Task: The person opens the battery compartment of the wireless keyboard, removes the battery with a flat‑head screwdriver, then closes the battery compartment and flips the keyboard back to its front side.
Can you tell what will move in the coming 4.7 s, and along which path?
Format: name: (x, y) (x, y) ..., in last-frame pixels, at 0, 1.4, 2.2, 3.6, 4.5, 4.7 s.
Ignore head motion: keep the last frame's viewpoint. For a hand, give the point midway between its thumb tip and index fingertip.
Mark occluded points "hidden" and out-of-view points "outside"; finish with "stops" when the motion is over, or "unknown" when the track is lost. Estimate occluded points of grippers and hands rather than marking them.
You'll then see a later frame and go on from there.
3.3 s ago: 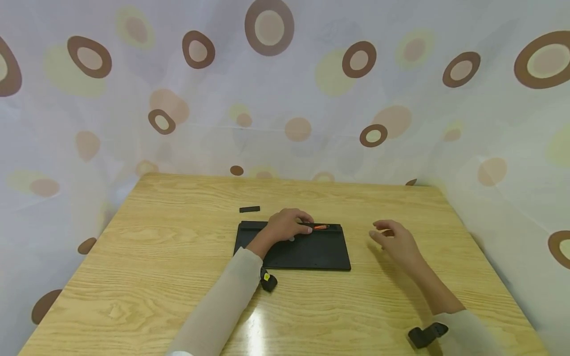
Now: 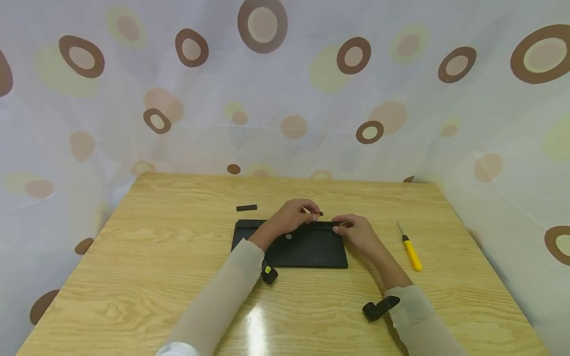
small orange and black battery: (313, 213) (290, 204) (284, 206) stops
black plastic battery cover: (247, 208) hidden hidden (249, 208) (300, 210) (312, 214)
left hand: (325, 214) (295, 206) (290, 205) (256, 206) (306, 207) (318, 210)

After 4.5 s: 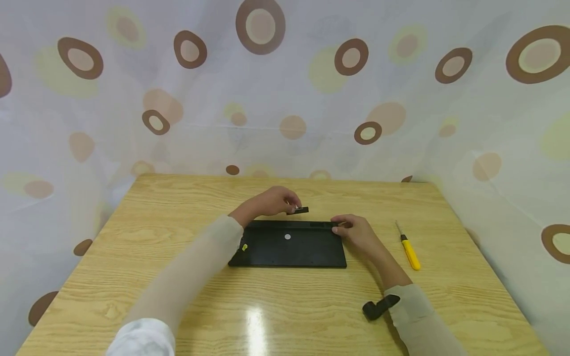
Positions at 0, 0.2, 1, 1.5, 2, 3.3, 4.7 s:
black wireless keyboard: (288, 243) (288, 243) (288, 243) (288, 243) (288, 243) (291, 245) (317, 215)
black plastic battery cover: (298, 211) (311, 215) (322, 224) (323, 224) (323, 224) hidden hidden
left hand: (304, 207) (317, 211) (328, 220) (328, 220) (329, 222) (342, 225) (348, 166)
right hand: (337, 222) (337, 222) (337, 222) (337, 222) (337, 222) (348, 246) (369, 199)

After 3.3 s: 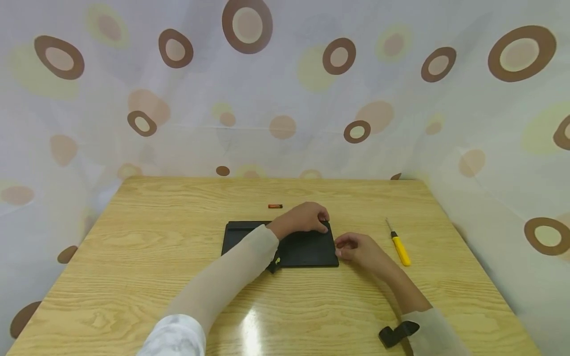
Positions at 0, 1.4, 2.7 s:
black wireless keyboard: (283, 245) (308, 214) (332, 211)
left hand: (333, 224) (338, 165) (337, 162)
right hand: (339, 244) (358, 197) (354, 196)

